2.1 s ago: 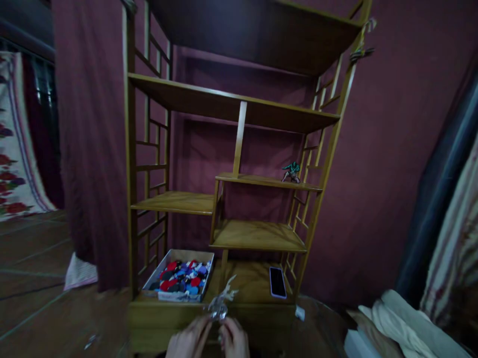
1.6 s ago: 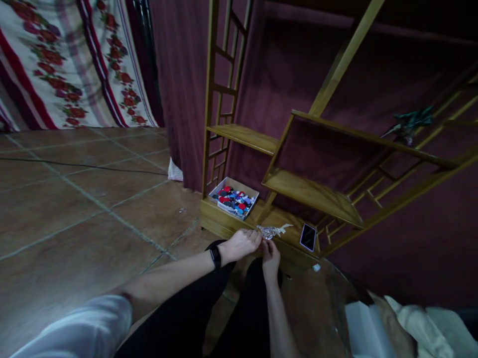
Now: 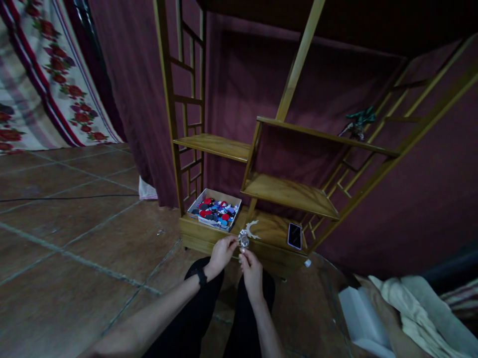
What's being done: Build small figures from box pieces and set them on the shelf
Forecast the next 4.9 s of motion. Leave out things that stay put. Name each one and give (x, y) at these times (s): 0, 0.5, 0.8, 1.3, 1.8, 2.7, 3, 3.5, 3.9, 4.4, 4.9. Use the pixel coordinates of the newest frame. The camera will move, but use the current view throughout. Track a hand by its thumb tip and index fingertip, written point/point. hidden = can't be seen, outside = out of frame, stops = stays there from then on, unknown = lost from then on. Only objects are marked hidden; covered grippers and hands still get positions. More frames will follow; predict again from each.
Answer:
silver horned beetle figure: (244, 239) (239, 235) (243, 236) (245, 237) (250, 233) (255, 220) (259, 212) (261, 205) (286, 176) (344, 109) (327, 93)
left hand: (238, 243)/(240, 243) (243, 243)/(245, 242) (245, 247)/(248, 242) (248, 248)/(251, 245) (249, 246)/(250, 245) (252, 232)/(250, 229) (252, 223)/(252, 221) (254, 218)/(254, 214) (277, 191)/(277, 187) (330, 126)/(329, 123) (319, 107)/(317, 103)
right hand: (243, 255)/(240, 249) (253, 249)/(246, 249) (244, 252)/(239, 245) (244, 254)/(237, 247) (255, 252)/(247, 248) (267, 239)/(264, 232) (269, 231)/(265, 226) (273, 225)/(267, 221) (300, 200)/(293, 194) (349, 137)/(345, 133) (331, 114)/(330, 112)

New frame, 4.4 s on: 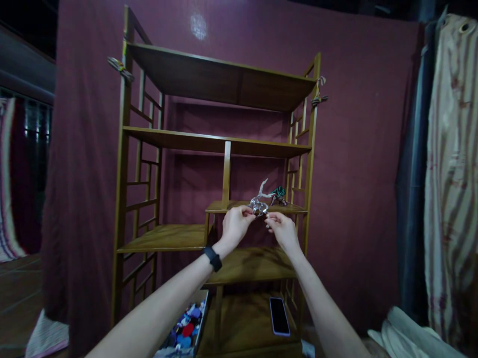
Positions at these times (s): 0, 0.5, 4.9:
silver horned beetle figure: (258, 205) (252, 188) (246, 192)
left hand: (254, 217)/(253, 214) (250, 197)/(248, 195) (238, 226)/(242, 224)
right hand: (268, 221)/(266, 217) (260, 198)/(259, 197) (270, 216)/(267, 215)

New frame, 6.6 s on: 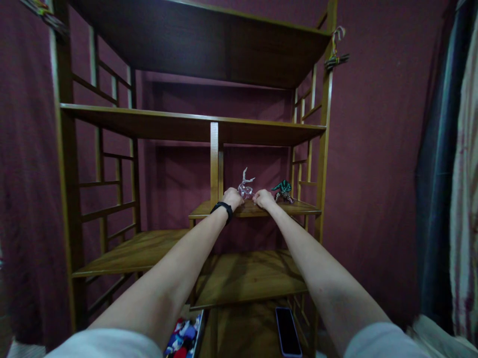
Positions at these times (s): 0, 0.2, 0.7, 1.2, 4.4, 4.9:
left hand: (243, 204)/(239, 200) (243, 204)/(239, 200) (242, 203)/(240, 200) (242, 201)/(239, 199) outside/(28, 352) (141, 351)/(143, 344)

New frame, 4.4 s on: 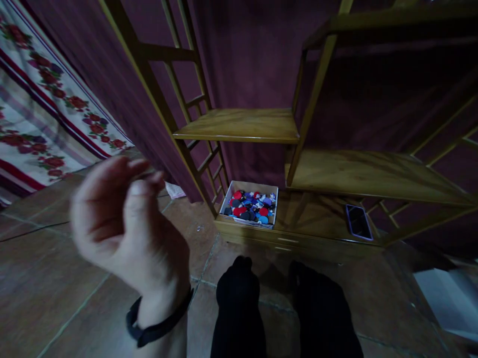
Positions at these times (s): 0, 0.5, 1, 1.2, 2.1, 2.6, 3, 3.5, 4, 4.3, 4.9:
light blue round base: (263, 220) (263, 220) (263, 220) (263, 220) (263, 206) (246, 204) (246, 202) (249, 199) (253, 200) (256, 201) (256, 204)
left hand: (181, 196)/(170, 181) (240, 202)/(240, 198) (248, 203)/(249, 202) (253, 211)/(256, 207) (259, 201)/(260, 206) (246, 205)/(245, 196) (244, 204)/(243, 196) (247, 200)/(245, 194) (252, 199)/(251, 195) (256, 199)/(255, 196) (257, 198)/(255, 200)

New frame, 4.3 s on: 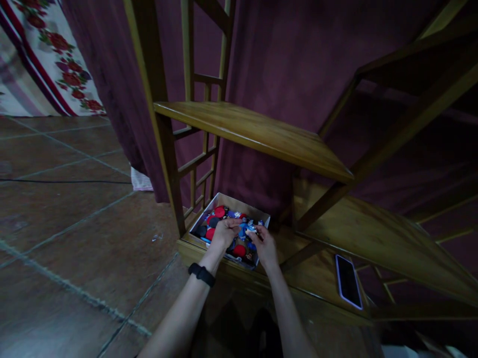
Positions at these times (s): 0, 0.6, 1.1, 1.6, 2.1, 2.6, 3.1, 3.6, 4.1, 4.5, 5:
light blue round base: (243, 229) (243, 234) (245, 234) (245, 237) (247, 237) (245, 237) (247, 239) (245, 238) (249, 234) (248, 235) (246, 232)
left hand: (245, 228)/(244, 223) (247, 227)/(243, 229) (247, 231)/(243, 229) (248, 232)/(241, 233) (246, 232)/(243, 234) (245, 231)/(240, 231) (246, 232)/(243, 231) (243, 234)/(241, 231) (246, 232)/(245, 226) (245, 236)/(242, 228) (243, 233)/(241, 225)

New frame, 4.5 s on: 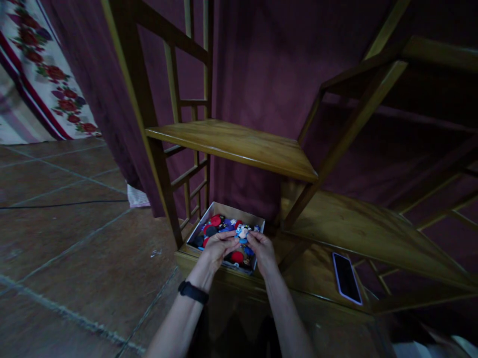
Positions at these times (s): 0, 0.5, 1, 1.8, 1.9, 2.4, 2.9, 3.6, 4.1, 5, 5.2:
small blue and white figurine: (243, 233) (239, 231) (239, 233) (234, 228) (236, 229) (238, 230) (236, 233) (239, 232) (240, 234) (237, 231) (237, 232)
light blue round base: (243, 240) (239, 237) (239, 225) (234, 236) (236, 237) (238, 222) (236, 241) (238, 227) (239, 226) (236, 238) (237, 239)
left hand: (239, 240)/(236, 233) (236, 237)/(234, 230) (236, 235)/(234, 226) (233, 232)/(230, 230) (234, 233)/(230, 231) (234, 232)/(234, 224) (234, 231)/(232, 230) (237, 235)/(234, 229) (238, 236)/(235, 230) (233, 232)/(231, 232) (234, 233)/(231, 232)

